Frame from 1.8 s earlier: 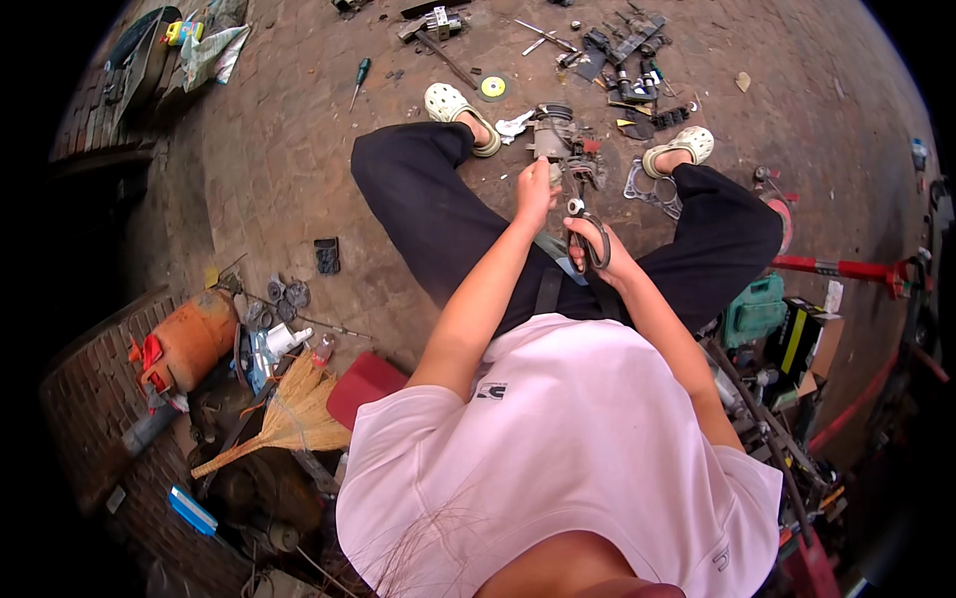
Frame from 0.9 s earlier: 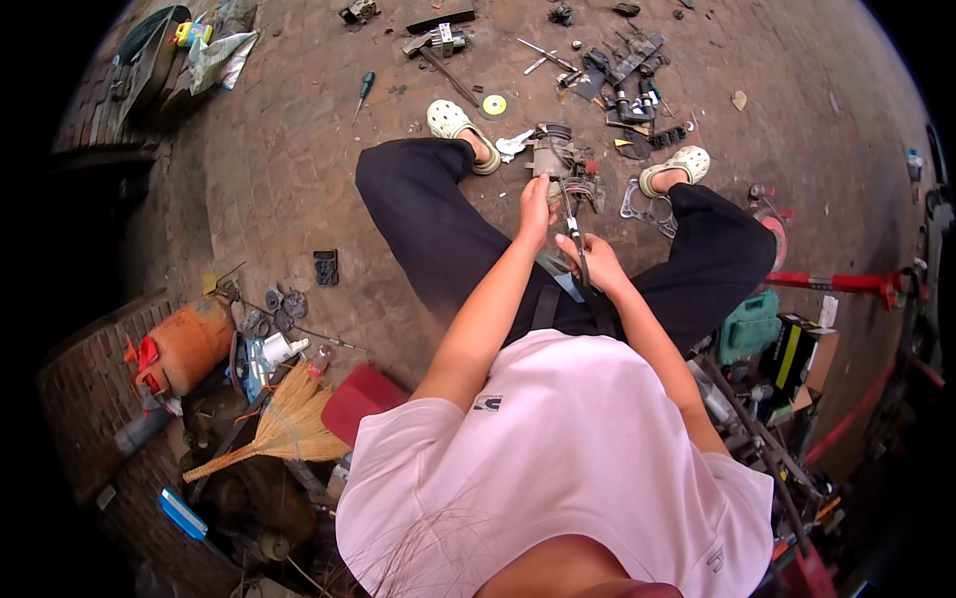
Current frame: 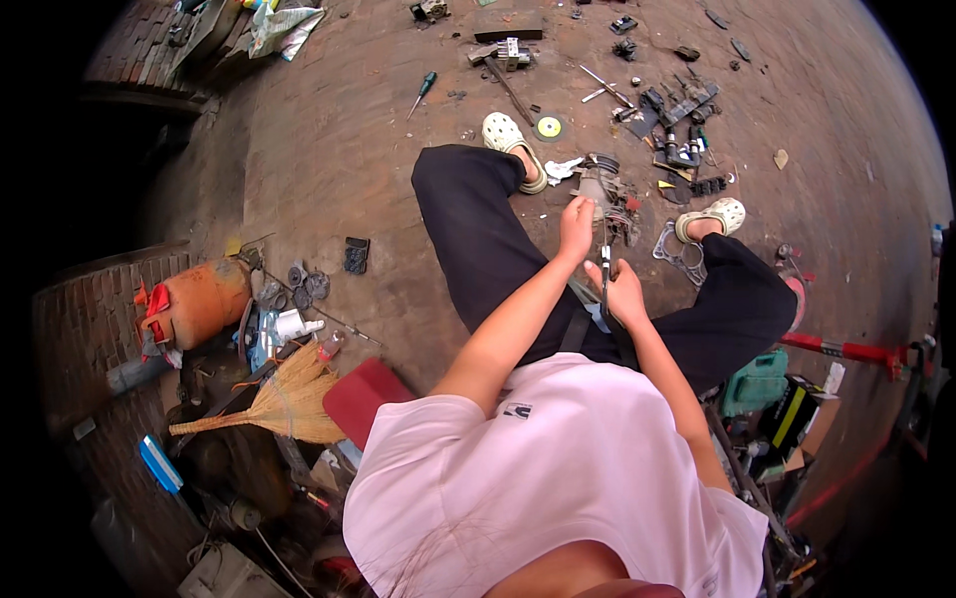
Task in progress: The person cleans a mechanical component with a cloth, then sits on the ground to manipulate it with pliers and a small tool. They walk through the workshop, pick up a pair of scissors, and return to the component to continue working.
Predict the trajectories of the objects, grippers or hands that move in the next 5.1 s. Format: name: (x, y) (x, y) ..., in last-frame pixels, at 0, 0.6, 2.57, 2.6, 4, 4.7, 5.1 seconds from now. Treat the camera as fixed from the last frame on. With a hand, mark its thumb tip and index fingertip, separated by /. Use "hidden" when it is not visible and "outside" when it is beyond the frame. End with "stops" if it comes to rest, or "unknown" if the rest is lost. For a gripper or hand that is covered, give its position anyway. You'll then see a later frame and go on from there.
black-handled scissors: (606, 266) (609, 269) (604, 277) (604, 277) (621, 275) (613, 277) (628, 287)
left hand: (589, 200)/(594, 209) (593, 205)/(599, 214) (590, 206)/(594, 218) (590, 206)/(594, 218) (588, 205)/(597, 213) (580, 204)/(589, 216) (543, 191)/(557, 203)
right hand: (588, 267)/(612, 283) (595, 265)/(600, 286) (591, 276)/(611, 293) (590, 277)/(613, 293) (633, 261)/(611, 291) (611, 267)/(600, 296) (620, 288)/(622, 309)

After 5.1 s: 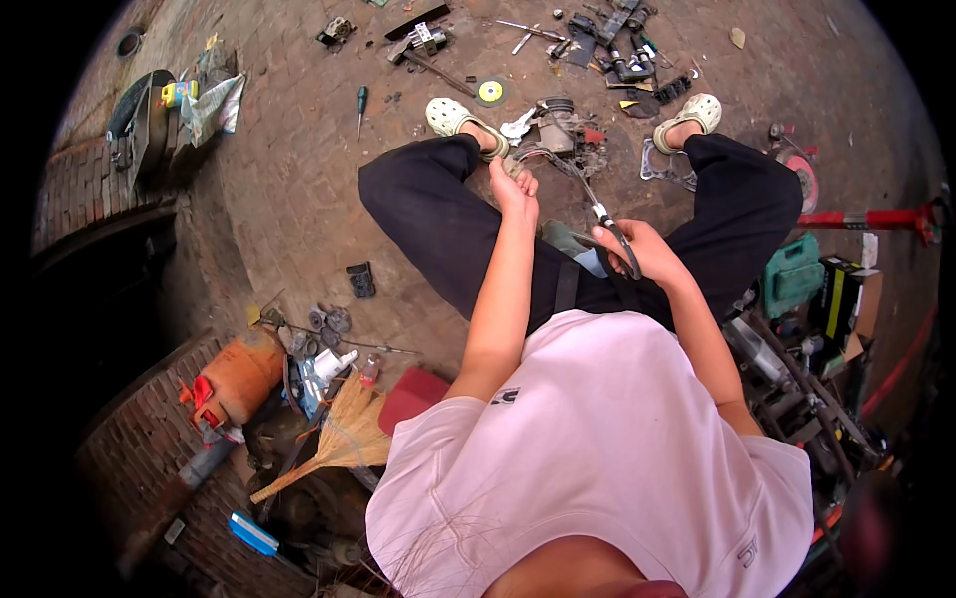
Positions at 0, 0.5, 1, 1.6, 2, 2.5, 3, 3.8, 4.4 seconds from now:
black-handled scissors: (606, 224) (620, 174) (590, 173) (599, 171) (618, 163) (600, 161) (600, 167) (609, 174) (608, 181)
switch assembly with wire harness and white connector: (560, 160) (580, 176) (577, 182) (583, 182) (586, 163) (583, 166) (586, 167) stops
left hand: (497, 157)/(514, 163) (542, 170)/(557, 183) (548, 171)/(560, 185) (551, 172)/(564, 187) (553, 169)/(571, 163) (546, 165)/(574, 178) (591, 185)/(580, 169) (603, 196)/(582, 185) (606, 201)/(585, 191)
right hand: (596, 229)/(611, 249) (593, 194)/(618, 188) (577, 193)/(608, 187) (580, 190)/(606, 188) (601, 177)/(630, 159) (586, 181)/(608, 168) (589, 189)/(597, 178) (599, 199)/(599, 186) (595, 205)/(598, 191)

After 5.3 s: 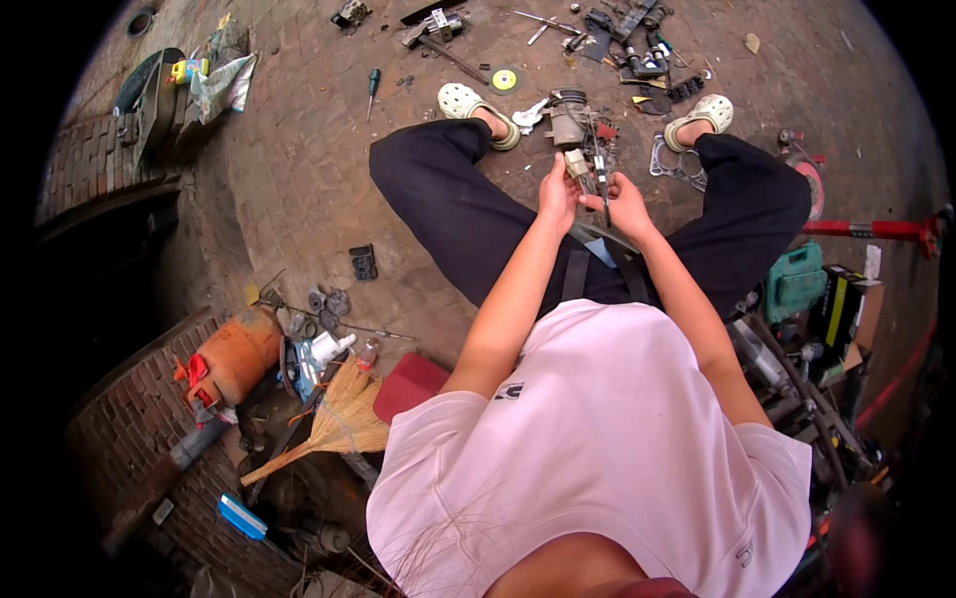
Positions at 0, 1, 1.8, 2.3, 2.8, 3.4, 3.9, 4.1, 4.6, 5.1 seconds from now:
black-handled scissors: (602, 176) (650, 160) (638, 173) (628, 178) (628, 185) (645, 176) (629, 173) stops
switch assembly with wire harness and white connector: (589, 166) (611, 155) (570, 154) (573, 151) (573, 160) (585, 152) (593, 158) (593, 159) (617, 147) (615, 146)
left hand: (556, 155)/(581, 159) (623, 188)/(620, 183) (555, 149)/(571, 154) (561, 149)/(576, 153) (549, 143)/(567, 145) (580, 147)/(585, 157) (594, 164)/(597, 165) (589, 168)/(590, 177) (615, 150)/(616, 159) (622, 155)/(621, 161)
right hand: (584, 198)/(597, 186) (631, 162)/(633, 166) (626, 170)/(630, 187) (616, 178)/(623, 194) (618, 184)/(625, 204) (635, 184)/(645, 194) (593, 186)/(597, 181) (590, 186)/(595, 186) (617, 155)/(613, 161) (620, 154)/(612, 163)

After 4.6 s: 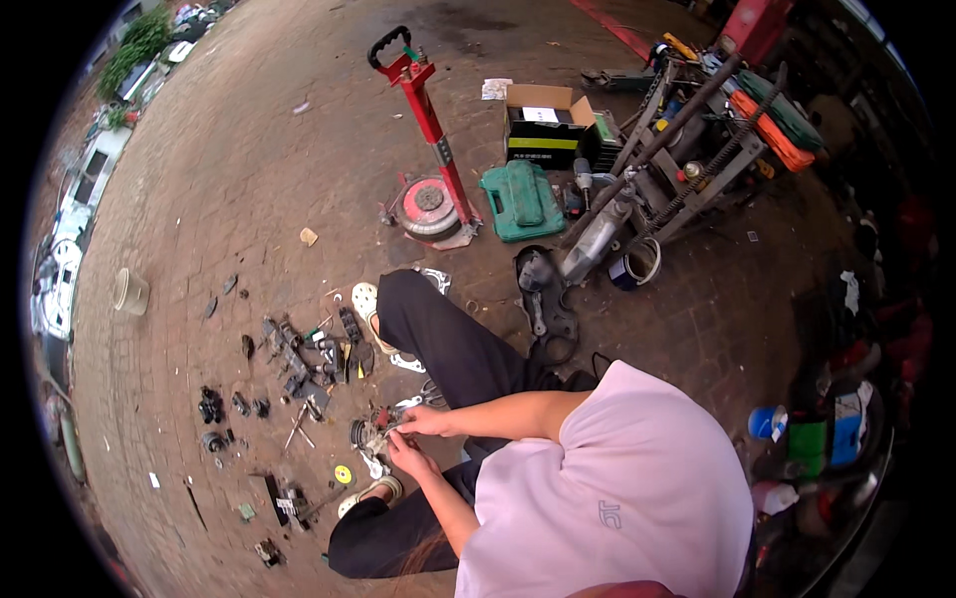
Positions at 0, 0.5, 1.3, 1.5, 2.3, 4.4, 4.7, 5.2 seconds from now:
switch assembly with wire harness and white connector: (388, 428) (390, 426) (383, 449) (383, 447) (383, 460) (296, 475) (226, 568) hidden
left hand: (390, 432)/(398, 430) (395, 425)/(403, 421) (389, 452)/(397, 447) (380, 452)/(389, 449) (375, 468)/(383, 460) (282, 544)/(277, 532) outside unknown
right hand: (395, 428)/(402, 429) (396, 422)/(406, 425) (383, 444)/(393, 446) (379, 448)/(393, 448) (392, 462)/(390, 455) (310, 438)/(329, 462) (236, 524)/(261, 540) unknown

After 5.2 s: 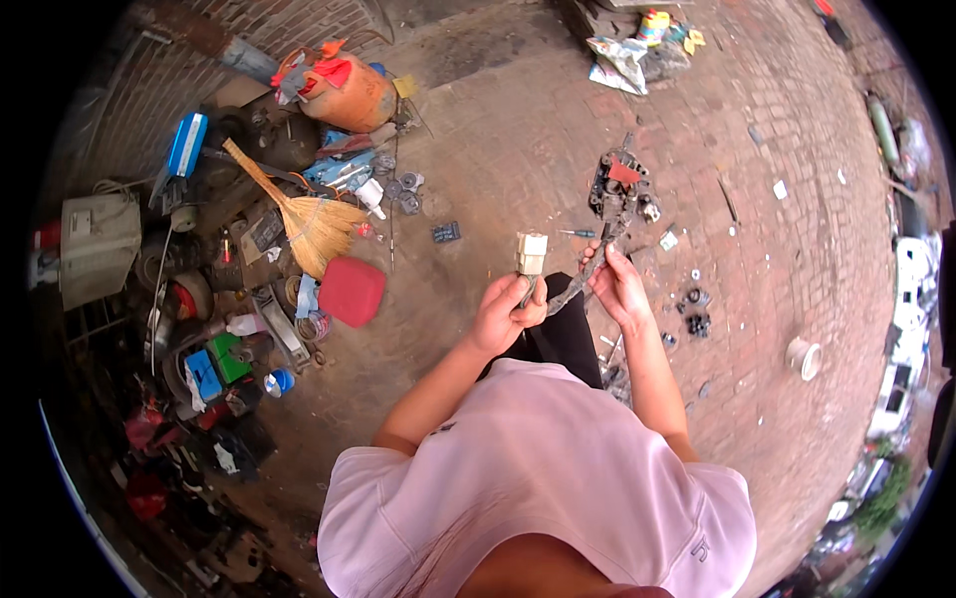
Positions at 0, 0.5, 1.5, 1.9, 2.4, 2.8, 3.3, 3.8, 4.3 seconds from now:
switch assembly with wire harness and white connector: (602, 247) (563, 10) outside outside outside hidden hidden hidden hidden
left hand: (518, 278)/(536, 302) (531, 46)/(545, 59) outside outside outside unknown
right hand: (614, 246)/(593, 245) (573, 26)/(561, 32) outside outside outside outside outside outside outside

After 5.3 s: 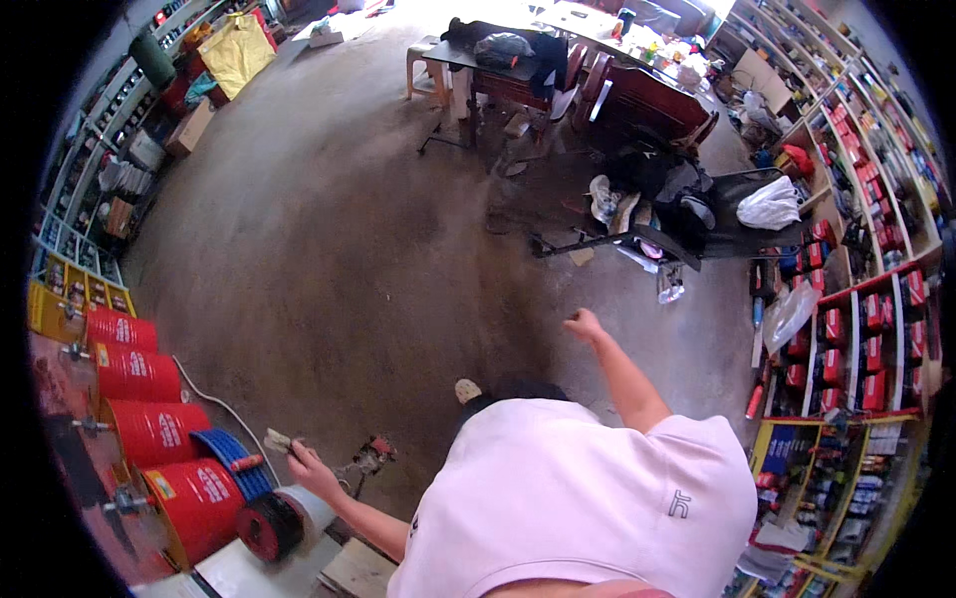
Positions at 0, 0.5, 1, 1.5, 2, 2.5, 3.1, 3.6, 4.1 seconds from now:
switch assembly with wire harness and white connector: (344, 468) (259, 289) (244, 237) (251, 130) (260, 84) (276, 61) (297, 23) (300, 21) outside
left hand: (295, 442)/(302, 442) (221, 294)/(229, 298) (219, 225)/(223, 237) (240, 119)/(242, 125) (246, 73)/(245, 79) (269, 47)/(269, 52) (286, 17)/(286, 20) (299, 11)/(297, 15) outside
right hand: (563, 324)/(571, 320) (546, 256)/(546, 259) (385, 129)/(391, 129) (439, 134)/(441, 139) (406, 95)/(408, 99) (396, 65)/(397, 68) (396, 61)/(395, 64) (399, 5)/(401, 8) (405, 22)/(404, 24)

